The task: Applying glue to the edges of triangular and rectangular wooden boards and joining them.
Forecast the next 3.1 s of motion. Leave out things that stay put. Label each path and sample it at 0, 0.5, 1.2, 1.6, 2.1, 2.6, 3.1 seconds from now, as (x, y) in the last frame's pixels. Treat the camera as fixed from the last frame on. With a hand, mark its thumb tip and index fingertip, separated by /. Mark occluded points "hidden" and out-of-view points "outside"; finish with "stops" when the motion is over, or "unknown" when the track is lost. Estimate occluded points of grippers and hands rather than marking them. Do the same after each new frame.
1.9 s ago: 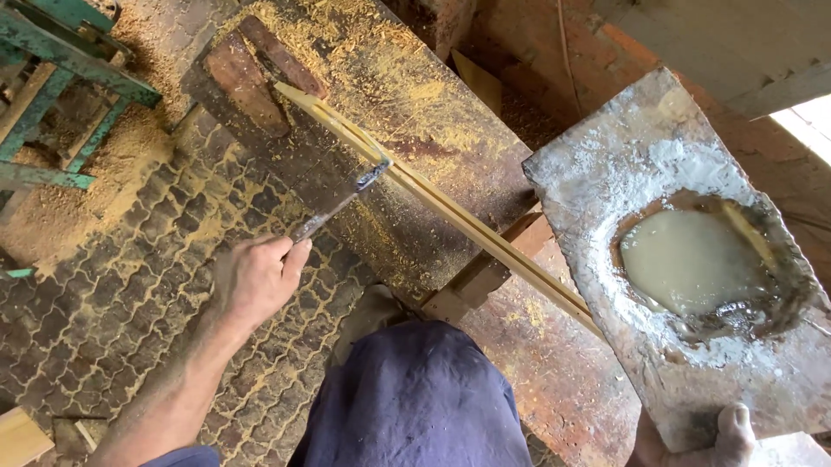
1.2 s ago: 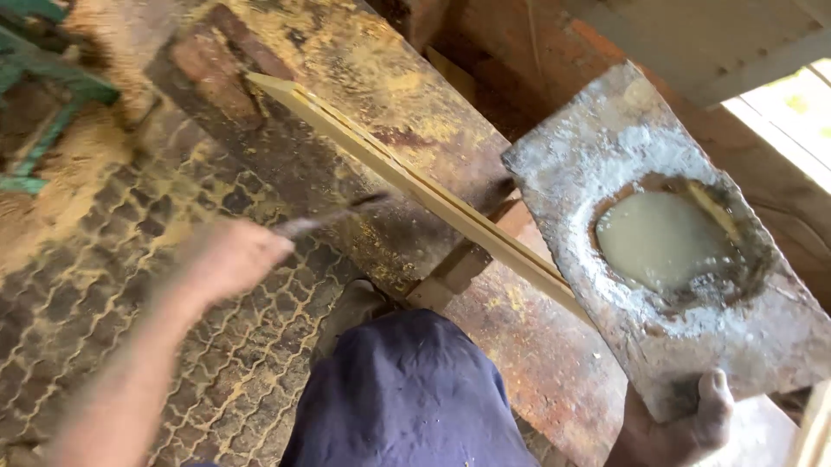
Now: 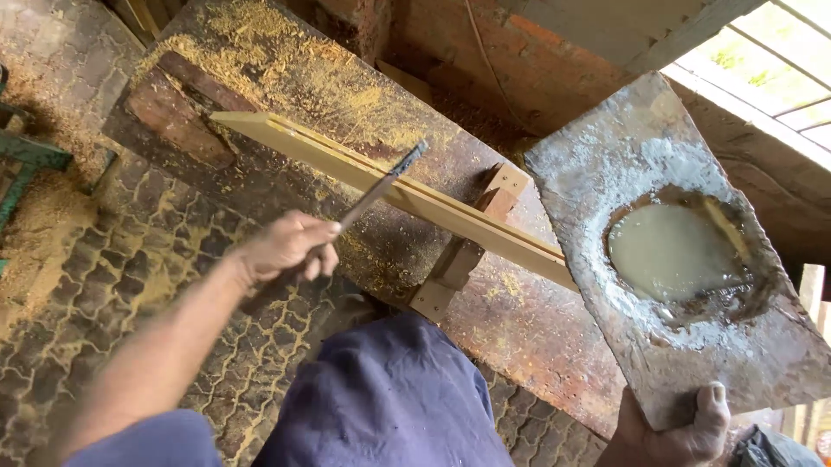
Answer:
thin metal glue spreader: (345, 221) (298, 237) (419, 301) (448, 325) (456, 368) (354, 300) (372, 311)
wooden glue tray with hollow: (675, 253) (649, 245) (594, 235) (596, 236) (573, 219) (591, 217) (632, 206)
left hand: (336, 226)/(329, 253) (297, 265)/(283, 292) (409, 328)/(373, 340) (441, 353)/(404, 371) (448, 383)/(441, 416) (349, 311)/(361, 342) (367, 324)/(371, 346)
right hand: (690, 392)/(708, 368) (703, 376)/(712, 330) (658, 355)/(643, 329) (656, 353)/(652, 317) (645, 330)/(627, 315) (653, 327)/(640, 303) (696, 329)/(688, 282)

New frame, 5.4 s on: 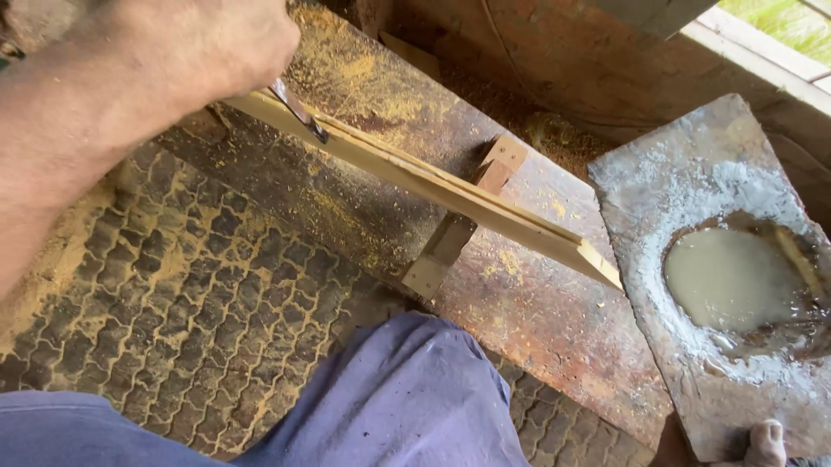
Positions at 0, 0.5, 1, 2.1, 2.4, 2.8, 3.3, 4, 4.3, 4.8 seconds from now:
thin metal glue spreader: (283, 96) (301, 103) (372, 192) (404, 299) (373, 298) (213, 185) (209, 179) (478, 304) (514, 332) (535, 371)
wooden glue tray with hollow: hidden hidden hidden (689, 261) (666, 241) (659, 222) (653, 205) (640, 235) (626, 234) (616, 233)
left hand: (194, 51)/(188, 47) (260, 75)/(250, 72) (344, 211)/(309, 220) (402, 319)/(378, 344) (368, 317)/(352, 341) (208, 209)/(204, 246) (218, 208)/(222, 239) (473, 324)/(438, 339) (516, 353)/(482, 375) (530, 379)/(518, 416)

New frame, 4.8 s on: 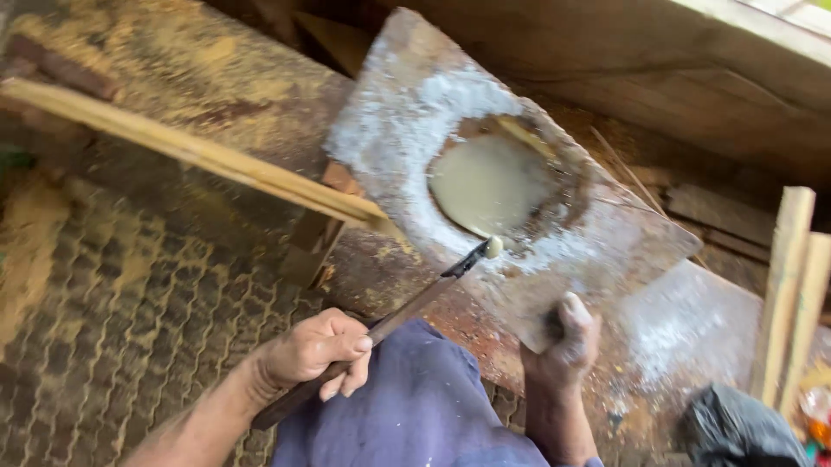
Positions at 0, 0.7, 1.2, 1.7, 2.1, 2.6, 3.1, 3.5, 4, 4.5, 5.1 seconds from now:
thin metal glue spreader: (377, 333) (312, 326) (277, 298) (246, 284) (247, 271) (297, 295) (222, 252) (293, 306) (350, 313) (358, 361) (246, 308)
wooden glue tray with hollow: (501, 185) (500, 195) (529, 198) (536, 192) (542, 195) (536, 193) (533, 192) (528, 190) (488, 181) stops
left hand: (364, 340)/(350, 379) (309, 341)/(305, 372) (279, 333)/(264, 354) (249, 309)/(238, 327) (242, 296)/(233, 316) (284, 318)/(260, 346) (225, 279)/(216, 304) (285, 330)/(254, 345) (342, 336)/(312, 352) (351, 378)/(337, 411) (242, 309)/(255, 344)
right hand: (562, 306)/(555, 301) (579, 309)/(561, 298) (592, 314)/(577, 295) (604, 312)/(587, 310) (612, 313)/(596, 286) (602, 314)/(586, 313) (606, 311)/(594, 283) (600, 328)/(588, 345) (561, 303)/(560, 263) (577, 301)/(574, 262) (584, 296)/(573, 258)

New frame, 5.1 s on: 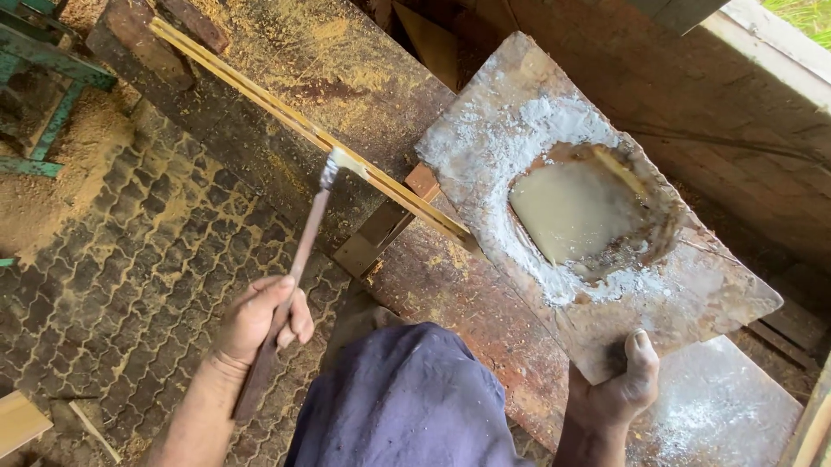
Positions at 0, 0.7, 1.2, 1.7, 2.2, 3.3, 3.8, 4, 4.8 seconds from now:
thin metal glue spreader: (292, 280) (325, 290) (324, 283) (260, 236) (264, 223) (203, 169) (354, 208) (252, 148) (108, 99)
wooden glue tray with hollow: (587, 210) (669, 264) (638, 335) (621, 375) (591, 365) stops
left hand: (288, 281)/(296, 318) (324, 301)/(320, 330) (327, 297)/(311, 329) (277, 251)/(276, 278) (279, 246)/(266, 273) (201, 190)/(190, 209) (331, 216)/(329, 216) (256, 157)/(261, 161) (95, 122)/(91, 140)
right hand: (640, 340)/(632, 297) (689, 430)/(686, 396) unknown

